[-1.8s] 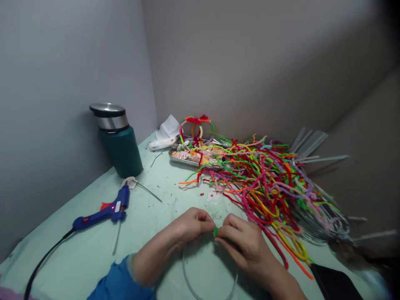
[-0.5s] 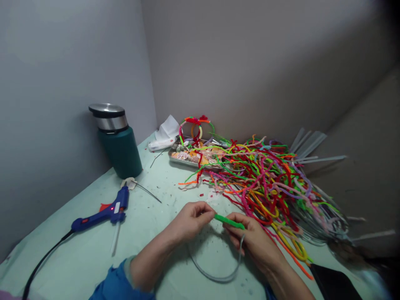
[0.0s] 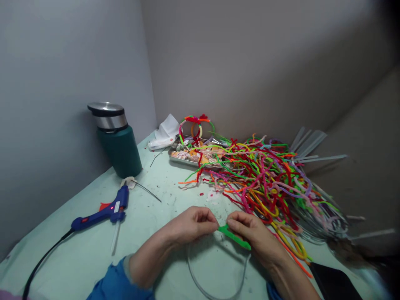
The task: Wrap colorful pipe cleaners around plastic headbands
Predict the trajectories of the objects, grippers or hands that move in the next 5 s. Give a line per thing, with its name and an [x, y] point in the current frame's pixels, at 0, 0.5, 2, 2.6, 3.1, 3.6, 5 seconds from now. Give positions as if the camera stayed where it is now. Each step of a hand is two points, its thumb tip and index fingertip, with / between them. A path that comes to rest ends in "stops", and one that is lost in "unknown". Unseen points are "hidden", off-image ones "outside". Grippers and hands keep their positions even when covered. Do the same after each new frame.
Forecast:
gray plastic headband: [203, 292] [190, 286] [211, 281] [188, 288] [208, 277] [199, 284] [202, 290]
green pipe cleaner: [235, 238] [227, 241] [233, 226] [233, 250] [227, 220] [228, 222] [235, 225]
left hand: [222, 226]/[217, 229] [222, 236]/[214, 245] [223, 216]/[215, 217] [222, 236]/[218, 234] [216, 216]/[214, 216] [217, 214]/[212, 212] [217, 220]/[218, 221]
right hand: [226, 220]/[228, 227] [223, 226]/[220, 232] [217, 227]/[215, 236] [225, 228]/[222, 235] [233, 211]/[230, 212] [219, 222]/[219, 218] [223, 221]/[223, 223]

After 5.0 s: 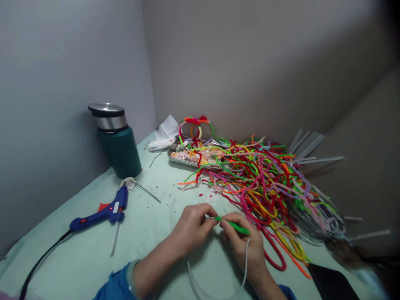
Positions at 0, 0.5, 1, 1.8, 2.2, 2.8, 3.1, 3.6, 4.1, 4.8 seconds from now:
gray plastic headband: [201, 291] [208, 289] [209, 284] [209, 289] [205, 293] [210, 293] [209, 292] [209, 291] [209, 286] [209, 288]
left hand: [217, 221]/[218, 222] [221, 222]/[215, 232] [220, 220]/[215, 223] [218, 212]/[217, 216] [218, 213]/[212, 226] [219, 219]/[218, 228] [212, 221]/[212, 224] [212, 221]/[210, 225] [212, 216]/[213, 223] [219, 212]/[214, 223]

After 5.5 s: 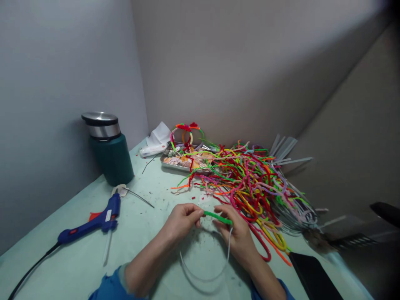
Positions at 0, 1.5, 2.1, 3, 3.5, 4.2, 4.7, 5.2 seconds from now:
gray plastic headband: [198, 278] outside [179, 297] [180, 279] stops
green pipe cleaner: [218, 217] [223, 265] stops
pink pipe cleaner: hidden [239, 224] [227, 211] [208, 205] [205, 205] [212, 209] [213, 208] [221, 206]
left hand: [205, 211]/[205, 221] [205, 244]/[207, 248] [218, 236]/[216, 232] [184, 200]/[186, 193] [173, 196]/[175, 191] [175, 193]/[179, 191] [178, 190]/[179, 192] [185, 192]/[186, 198]
right hand: [217, 221]/[215, 211] [245, 202]/[242, 205] [243, 202]/[240, 202] [238, 202]/[236, 200] [247, 202]/[244, 202] [256, 203]/[252, 203] [259, 204]/[255, 203] [267, 206]/[267, 206]

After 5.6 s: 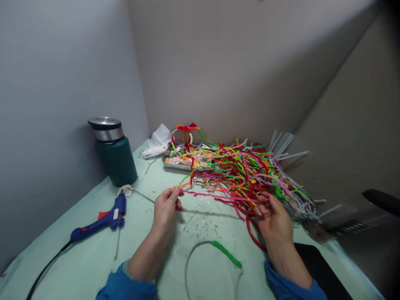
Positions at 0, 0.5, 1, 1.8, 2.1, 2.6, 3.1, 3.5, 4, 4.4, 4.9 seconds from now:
gray plastic headband: [186, 268] [186, 268] [186, 268] [186, 268] [186, 268] [186, 268] [186, 268] [186, 268] [188, 286] [201, 288] [200, 286]
green pipe cleaner: [227, 253] [227, 253] [227, 253] [227, 253] [227, 253] [227, 253] [227, 253] [227, 253] [227, 252] [227, 236] [228, 242]
pink pipe cleaner: [217, 197] [200, 195] [206, 189] [184, 179] [189, 175] [193, 182] [204, 183] [206, 184] [217, 190] [219, 189] [214, 192]
left hand: [183, 186]/[183, 193] [158, 183]/[162, 184] [159, 182]/[162, 181] [206, 200]/[206, 205] [208, 203]/[208, 210] [210, 207]/[209, 211] [210, 208]/[208, 216] [209, 208]/[206, 216] [214, 248]/[211, 240] [211, 228]/[213, 231] [212, 224]/[211, 233]
right hand: [268, 195]/[265, 195] [234, 206]/[236, 209] [252, 196]/[253, 203] [213, 213]/[216, 219] [210, 215]/[209, 221] [211, 216]/[211, 223] [209, 220]/[212, 228] [208, 222]/[211, 229] [221, 208]/[224, 217] [220, 209]/[221, 217] [215, 214]/[217, 222]

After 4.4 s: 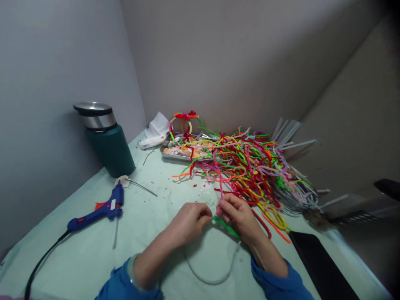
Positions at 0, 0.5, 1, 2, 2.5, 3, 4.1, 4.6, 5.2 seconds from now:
gray plastic headband: [200, 279] [198, 279] [200, 274] [205, 270] [212, 261] [211, 262] [200, 280] [202, 256] [201, 256]
green pipe cleaner: [227, 227] [228, 232] [230, 231] [235, 233] [238, 232] [236, 229] [237, 227] [220, 197] [220, 199]
pink pipe cleaner: [220, 179] [214, 183] [214, 183] [215, 181] [218, 182] [214, 181] [247, 179] [242, 210] [241, 210]
left hand: [210, 218]/[213, 221] [212, 214]/[210, 223] [215, 217]/[213, 220] [219, 220]/[218, 225] [220, 222]/[221, 224] [219, 219]/[224, 219] [217, 210]/[212, 214] [209, 195]/[204, 201] [207, 196]/[206, 201]
right hand: [220, 200]/[221, 208] [215, 205]/[217, 213] [215, 204]/[218, 211] [219, 208]/[221, 213] [219, 213]/[220, 217] [215, 211]/[216, 218] [226, 206]/[224, 208] [209, 216]/[207, 212] [210, 215]/[209, 213]

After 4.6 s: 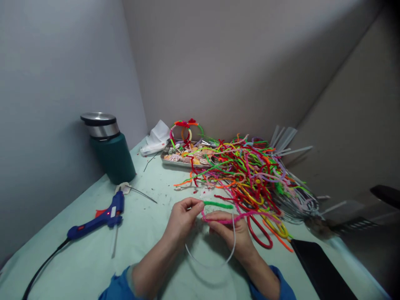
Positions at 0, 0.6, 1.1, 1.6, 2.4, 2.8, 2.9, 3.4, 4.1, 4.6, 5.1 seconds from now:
gray plastic headband: [201, 264] [201, 264] [207, 266] [202, 266] [188, 288] [190, 288] [194, 289] [188, 288] [208, 278] [209, 270] [206, 271]
green pipe cleaner: [219, 204] [219, 206] [225, 206] [222, 207] [241, 260] [231, 243] [232, 238] [236, 244] [233, 223] [233, 227] [229, 226]
pink pipe cleaner: [241, 217] [240, 217] [245, 216] [243, 240] [240, 272] [244, 253] [244, 247] [235, 184] [237, 182] [253, 187] [254, 190]
left hand: [208, 202]/[204, 208] [206, 203]/[206, 208] [207, 207]/[211, 201] [209, 204]/[208, 204] [214, 235]/[212, 240] [220, 231]/[219, 233] [221, 228]/[220, 231] [221, 228]/[220, 232] [216, 214]/[214, 215] [217, 216]/[214, 219] [215, 214]/[211, 216]
right hand: [208, 223]/[206, 220] [210, 222]/[208, 220] [213, 219]/[209, 214] [215, 214]/[213, 205] [211, 236]/[209, 234] [215, 215]/[217, 219] [215, 212]/[219, 220] [219, 204]/[219, 216] [221, 206]/[222, 218] [220, 206]/[220, 211] [222, 214]/[216, 221]

